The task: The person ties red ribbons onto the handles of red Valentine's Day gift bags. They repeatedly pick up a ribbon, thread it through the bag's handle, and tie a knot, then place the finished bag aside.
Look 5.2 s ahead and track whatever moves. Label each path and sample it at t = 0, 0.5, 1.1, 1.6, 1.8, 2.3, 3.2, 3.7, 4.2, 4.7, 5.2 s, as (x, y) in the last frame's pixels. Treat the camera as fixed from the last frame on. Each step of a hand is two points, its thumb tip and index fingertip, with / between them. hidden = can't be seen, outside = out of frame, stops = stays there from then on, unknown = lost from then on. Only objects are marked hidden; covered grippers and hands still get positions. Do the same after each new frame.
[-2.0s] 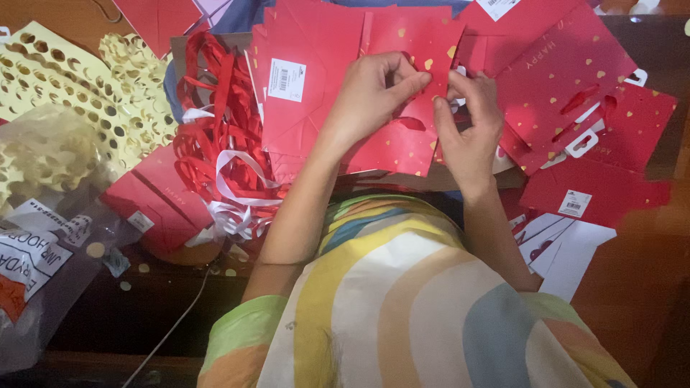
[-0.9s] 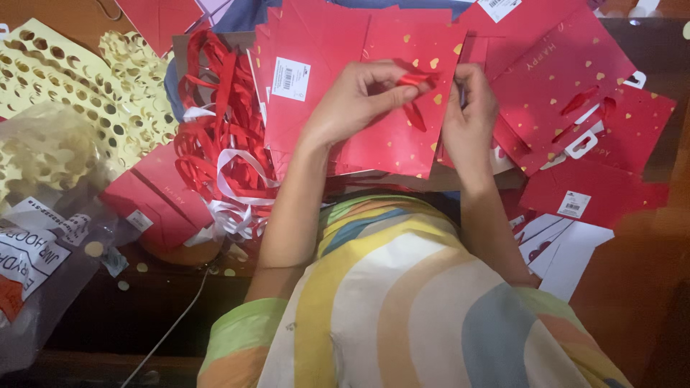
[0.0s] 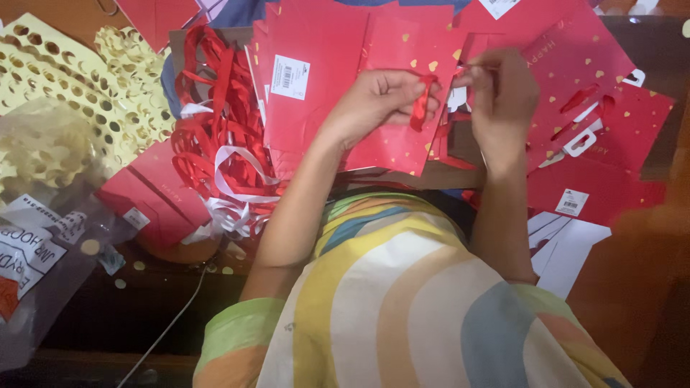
red Valentine's gift bag: (361, 88) (362, 89) (359, 89) (350, 83) (356, 88) (339, 82) (387, 68) (341, 60) stops
red satin ribbon: (425, 95) (451, 79) (454, 78) (418, 100) (418, 100) (418, 98) hidden hidden hidden hidden hidden
red satin ribbon: (453, 160) (453, 160) (453, 160) hidden hidden hidden hidden hidden (454, 157) (496, 122) (430, 107)
left hand: (421, 86)/(432, 93) (425, 92)/(419, 74) (433, 115)/(414, 88) (420, 99)/(416, 66) (426, 121)/(430, 96) (378, 113)/(390, 90) (416, 255)/(438, 261) (456, 90)/(436, 42) (432, 76)/(409, 55) (438, 84)/(409, 62) (421, 82)/(424, 87)
right hand: (480, 66)/(477, 63) (520, 55)/(516, 51) (523, 57)/(520, 51) (425, 150)/(410, 143) (416, 149)/(412, 135) (449, 161)/(437, 141) (450, 98)/(470, 95) (422, 112)/(416, 101) (464, 145)/(460, 134) (519, 120)/(518, 104) (432, 106)/(425, 101)

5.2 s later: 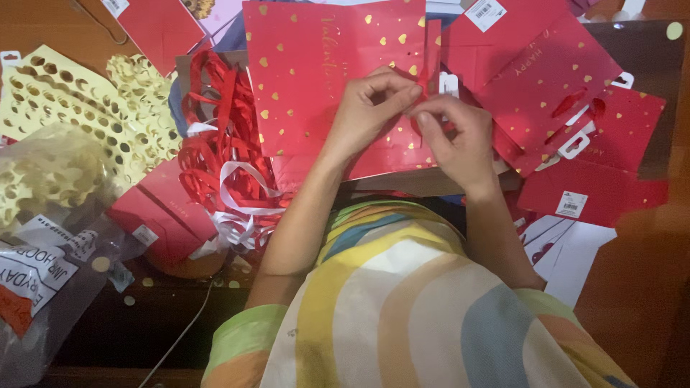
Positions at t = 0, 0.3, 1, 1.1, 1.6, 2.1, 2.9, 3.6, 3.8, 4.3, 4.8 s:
red satin ribbon: (423, 116) (426, 114) (444, 97) (445, 95) (441, 97) (404, 111) (406, 105) (403, 74) (406, 56) (411, 58) (396, 94)
left hand: (414, 93)/(418, 97) (414, 92)/(417, 97) (428, 109)/(410, 74) (423, 109)/(404, 76) (416, 109)/(403, 88) (393, 120)/(392, 84) (397, 112)/(394, 105) (383, 52)/(380, 48) (377, 22)/(376, 18) outside (392, 5)/(397, 20)
right hand: (426, 115)/(419, 110) (453, 78)/(442, 74) (473, 59)/(469, 54) (478, 58)/(470, 54) (470, 55)/(454, 64) (412, 109)/(416, 105) (416, 105)/(416, 99) (416, 108)/(420, 99) (415, 109)/(421, 100) (417, 112)/(420, 94) (421, 118)/(409, 114)

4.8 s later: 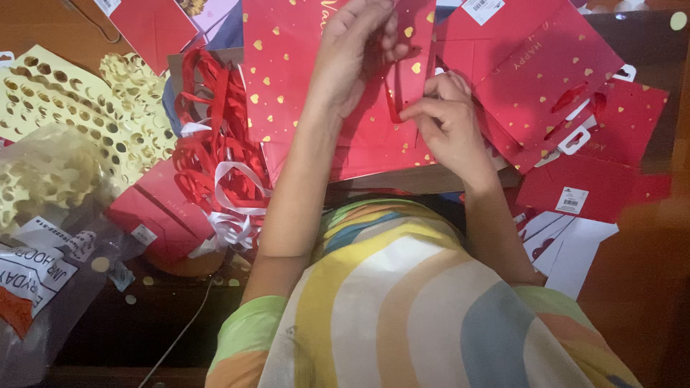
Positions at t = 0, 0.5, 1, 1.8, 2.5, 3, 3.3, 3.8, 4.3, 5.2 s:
red Valentine's gift bag: (339, 67) (339, 72) (331, 75) (341, 81) (345, 80) (342, 77) (330, 66) (349, 61) (305, 68) (354, 75)
red satin ribbon: (391, 92) (392, 101) (385, 107) (385, 86) (417, 71) (418, 67) (400, 71) (407, 98) (380, 81) (428, 102)
left hand: (386, 1)/(391, 15) (405, 49)/(405, 49) (400, 54)/(393, 53) (386, 37)/(405, 42) (413, 75)/(412, 53) (422, 87)/(399, 64) (402, 77)/(395, 43) (409, 108)/(413, 72) (381, 87)/(382, 50) (437, 119)/(429, 69)
right hand: (417, 115)/(405, 111) (417, 109)/(433, 44) (425, 85)/(417, 49) (445, 45)/(443, 43) (489, 35)/(481, 30) (503, 35)/(497, 33) (432, 122)/(418, 121) (387, 129)/(392, 109) (408, 131)/(399, 114) (421, 99)/(421, 69)

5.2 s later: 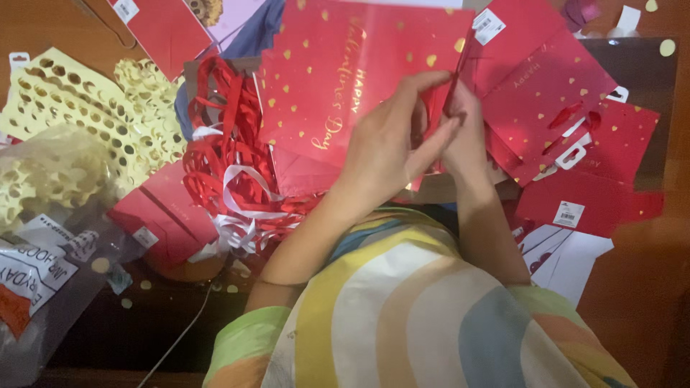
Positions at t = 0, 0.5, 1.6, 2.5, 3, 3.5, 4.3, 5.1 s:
red Valentine's gift bag: (367, 81) (476, 61) (527, 77) stops
red Valentine's gift bag: hidden (378, 110) (378, 110) (378, 110) (378, 110) (378, 110) (378, 110) (350, 82)
red satin ribbon: (434, 108) hidden (558, 111) stops
bunch of red ribbons: (224, 108) (224, 108) (364, 64) (383, 67) (430, 140) (404, 203) (376, 197) (375, 193)
red satin ribbon: hidden hidden hidden hidden hidden (431, 138) (482, 146) (423, 102)
left hand: (442, 126)/(435, 79) (405, 101)/(396, 80) (372, 103)/(355, 65) (376, 94)/(370, 57) (404, 174)/(405, 139) (379, 229)/(384, 208) (429, 201)/(430, 183) (406, 103)/(400, 78)
right hand: (426, 109)/(426, 80) (541, 67)/(548, 55) (391, 133)/(388, 107) (424, 131)/(425, 108) (481, 104)/(445, 93) (453, 89)/(434, 82) (555, 69)/(504, 65) (433, 92)/(438, 77)

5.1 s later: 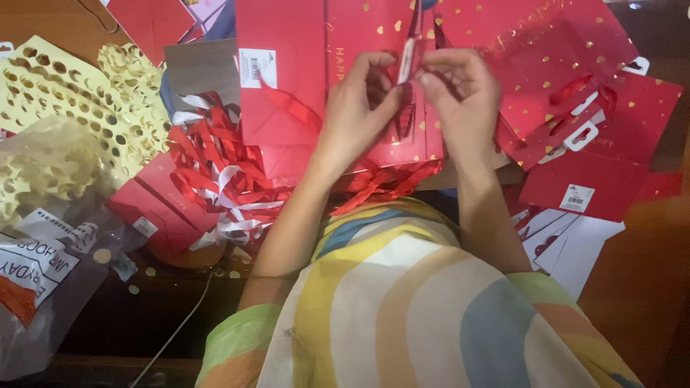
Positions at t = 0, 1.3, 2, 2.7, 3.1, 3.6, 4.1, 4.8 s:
red Valentine's gift bag: (327, 71) (310, 63) (316, 93) (302, 93) (307, 94) (305, 96) (302, 97) (303, 101)
red satin ribbon: (415, 86) (387, 80) (384, 64) (370, 80) (382, 102) (384, 106) (372, 109) (364, 105)
left hand: (396, 88)/(389, 61) (371, 79)/(370, 76) (354, 7)/(354, 3) (374, 19)/(380, 9) (383, 44)/(388, 29) (381, 54)/(369, 41) (374, 42)/(366, 42) (354, 50)/(361, 38)
right hand: (426, 76)/(431, 59) (399, 87)/(410, 83) (421, 111)/(424, 94) (400, 110)/(394, 98) (418, 73)/(420, 52) (418, 66)/(415, 60) (405, 68)/(400, 51) (394, 83)/(395, 66)

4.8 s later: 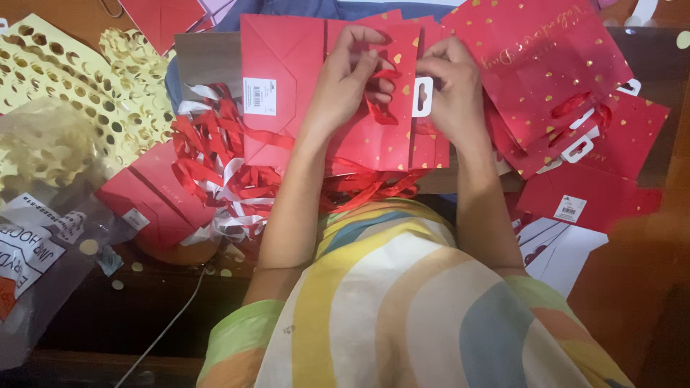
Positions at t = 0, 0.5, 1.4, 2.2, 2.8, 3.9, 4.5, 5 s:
red Valentine's gift bag: (327, 95) (328, 94) (329, 91) (340, 89) (335, 65) (342, 49) (334, 58) (334, 57)
red satin ribbon: (377, 103) (398, 94) (416, 84) (399, 123) hidden hidden hidden hidden
left hand: (373, 48)/(380, 37) (384, 64)/(389, 36) (405, 118)/(400, 75) (403, 125)/(413, 69) (385, 104)/(401, 56) (414, 101)/(423, 77) (428, 102)/(396, 55) (421, 100)/(396, 59)
right hand: (409, 85)/(410, 67) (443, 52)/(441, 46) (467, 44)/(471, 40) (418, 128)/(409, 121) (464, 112)/(441, 95) (443, 86)/(451, 57) (426, 134)/(433, 127) (360, 204)/(368, 197)

